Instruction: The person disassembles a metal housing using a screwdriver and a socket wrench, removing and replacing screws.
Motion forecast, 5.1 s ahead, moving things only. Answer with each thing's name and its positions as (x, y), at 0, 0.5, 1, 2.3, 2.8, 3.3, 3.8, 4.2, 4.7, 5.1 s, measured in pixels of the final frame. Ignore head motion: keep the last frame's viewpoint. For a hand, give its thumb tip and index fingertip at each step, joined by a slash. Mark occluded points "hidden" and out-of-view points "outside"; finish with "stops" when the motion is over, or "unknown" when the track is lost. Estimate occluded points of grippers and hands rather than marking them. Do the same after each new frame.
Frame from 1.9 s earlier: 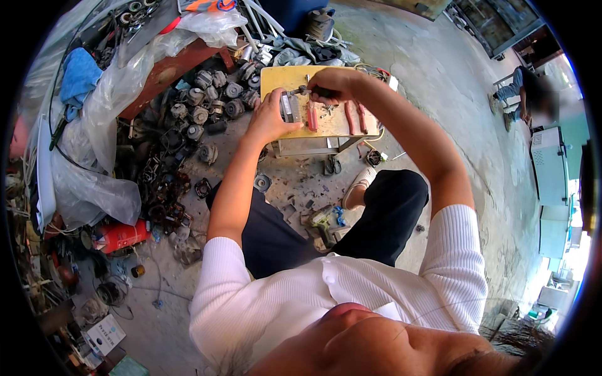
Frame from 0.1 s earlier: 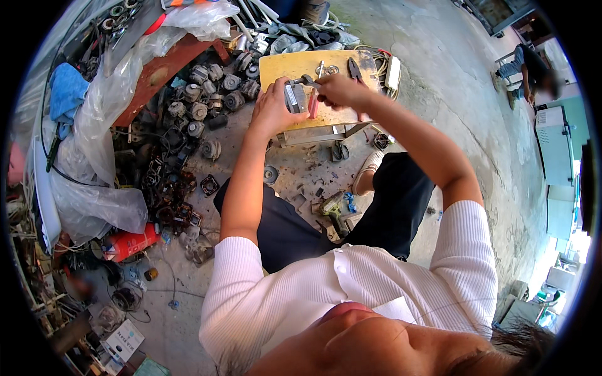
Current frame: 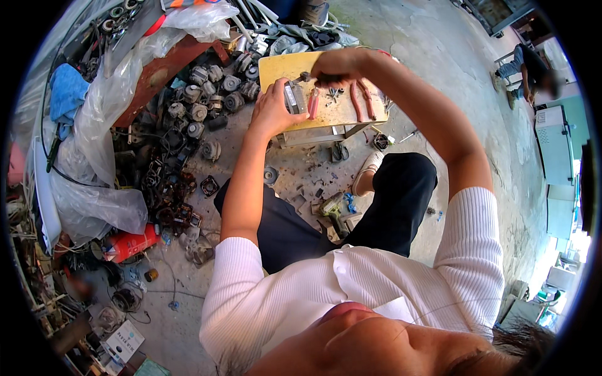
grey finned metal motor housing: (294, 98) (295, 98) (292, 99) (289, 91) (288, 86) (287, 95) (292, 96) (290, 98) stops
ratchet socket wrench with black grip: (318, 77) (315, 69) (308, 88) (324, 113) (320, 111) (323, 105) (319, 100) (322, 110) (313, 109) (312, 113)
left hand: (306, 115)/(286, 79) (307, 115)/(287, 80) (307, 114)/(286, 80) (291, 70)/(279, 66) (296, 105)/(285, 67) (295, 113)/(281, 75) (300, 113)/(285, 74) (298, 113)/(284, 75) stops
right hand: (309, 75)/(314, 82) (305, 70)/(312, 75) (313, 105)/(317, 96) (324, 129)/(326, 110) (320, 123)/(319, 107) (314, 102)/(320, 112) (336, 113)/(332, 118) (327, 126)/(323, 116) (325, 130)/(318, 108) (315, 131)/(317, 106)

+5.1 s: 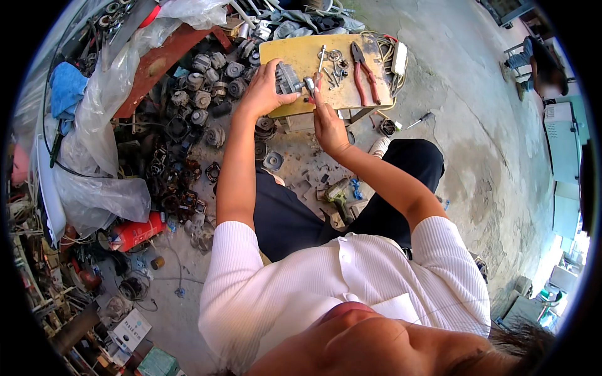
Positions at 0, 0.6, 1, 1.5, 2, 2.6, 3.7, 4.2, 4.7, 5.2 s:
ratchet socket wrench with black grip: (313, 97) (323, 86) (319, 99) (320, 101) (320, 92) (327, 112) (311, 95) (314, 87) (311, 81) (310, 92)
left hand: (295, 96)/(279, 59) (298, 95)/(279, 57) (297, 96)/(280, 58) (296, 94)/(281, 57) (297, 95)/(281, 57) (295, 88)/(277, 59) (289, 93)/(269, 52) (293, 93)/(275, 55) stops
right hand: (317, 115)/(318, 89) (310, 82)/(314, 93) (320, 110)/(316, 96) (320, 113)/(317, 95) (319, 100)/(320, 96) (325, 127)/(326, 104) (312, 106)/(312, 88) (304, 86)/(309, 96) (314, 101)/(317, 100) (312, 101)/(311, 96)

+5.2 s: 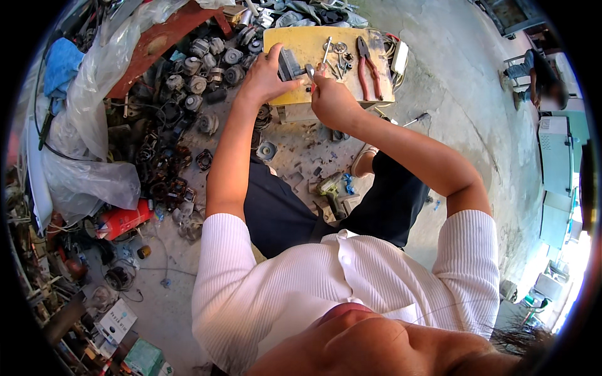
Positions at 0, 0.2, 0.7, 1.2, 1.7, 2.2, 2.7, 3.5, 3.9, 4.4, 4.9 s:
grey finned metal motor housing: (288, 65) (289, 63) (283, 61) (277, 61) (280, 62) (282, 59) (279, 60) (278, 61) (278, 60) (287, 78) (288, 74)
ratchet socket wrench with black grip: (314, 83) (315, 84) (310, 73) (304, 75) (308, 79) (307, 75) (307, 84) (308, 80) (307, 83) (333, 105) (325, 106)
left hand: (298, 83)/(279, 43) (297, 82)/(280, 42) (291, 80)/(273, 42) (287, 80)/(270, 45) (287, 81)/(273, 45) (285, 81)/(271, 43) (285, 80)/(271, 42) (286, 82)/(270, 45) (286, 80)/(271, 43) (302, 80)/(282, 57) (304, 69)/(291, 54)
right hand: (316, 91)/(315, 86) (316, 93)/(315, 87) (310, 87)/(311, 82) (308, 95)/(306, 77) (309, 94)/(309, 72) (297, 73)/(303, 81) (308, 98)/(310, 75) (299, 79)/(308, 82) (306, 97)/(309, 71) (331, 117)/(331, 95) (325, 115)/(322, 96)

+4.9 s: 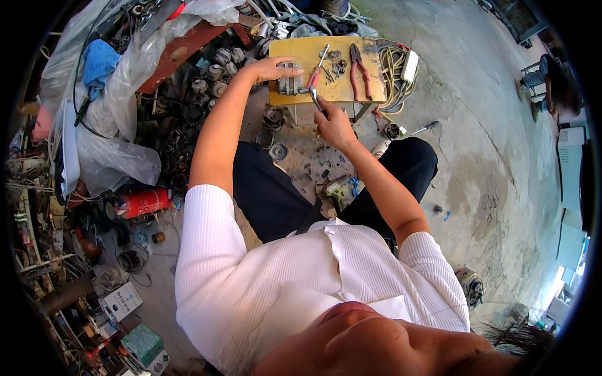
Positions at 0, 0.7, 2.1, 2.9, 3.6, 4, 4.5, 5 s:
grey finned metal motor housing: (290, 79) (287, 80) (288, 76) (284, 72) (292, 73) (276, 74) (283, 80) (287, 80)
ratchet socket wrench with black grip: (319, 105) (318, 102) (316, 92) (304, 72) (313, 77) (297, 75) (316, 81) (312, 87)
left hand: (301, 74)/(294, 61) (298, 71)/(294, 63) (289, 93)/(283, 56) (293, 87)/(271, 54) (302, 88)/(283, 55) (291, 86)/(270, 62) (297, 94)/(275, 64) (299, 92)/(278, 63)
right hand: (318, 113)/(318, 97) (315, 107)/(310, 98) (306, 88)/(308, 96) (294, 72)/(296, 75) (317, 93)/(315, 94) (304, 88)/(295, 75) (315, 87)/(309, 82) (312, 90)/(307, 90)

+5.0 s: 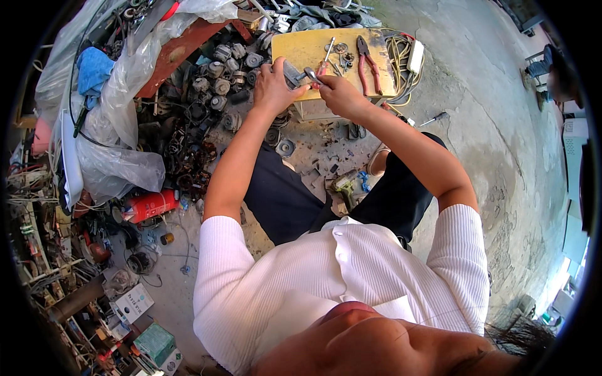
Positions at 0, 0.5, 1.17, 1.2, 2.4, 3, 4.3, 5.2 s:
grey finned metal motor housing: (292, 76) (282, 67) (283, 50) (285, 49) (281, 44) (290, 44) (306, 62) (303, 61)
ratchet socket wrench with black grip: (319, 83) (358, 63) (384, 60) (385, 60) hidden (376, 53) stops
red-handled screwdriver: (325, 62) (325, 62) (325, 62) (325, 62) (339, 28) (375, 15) (349, 46) (348, 44)
left hand: (305, 89)/(282, 58) (294, 63)/(272, 52) (260, 45)/(285, 40) (260, 45)/(285, 40) (264, 42)/(281, 40) (303, 55)/(268, 40) (304, 78)/(303, 46) (306, 76)/(293, 44)
right hand: (319, 87)/(314, 86) (355, 63)/(355, 59) (384, 55)/(385, 51) (384, 54)/(386, 51) (345, 35)/(352, 35) (412, 19)/(409, 15) (382, 38)/(373, 49) (385, 44)/(379, 38)

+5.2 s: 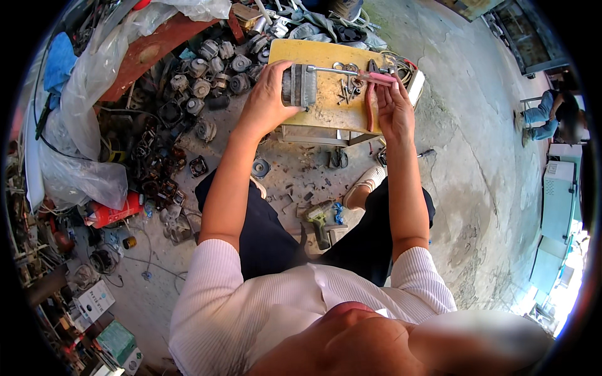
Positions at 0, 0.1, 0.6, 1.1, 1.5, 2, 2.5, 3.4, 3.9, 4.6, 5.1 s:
left hand: (298, 104)/(291, 62) (300, 106)/(291, 62) (305, 110)/(293, 63) stops

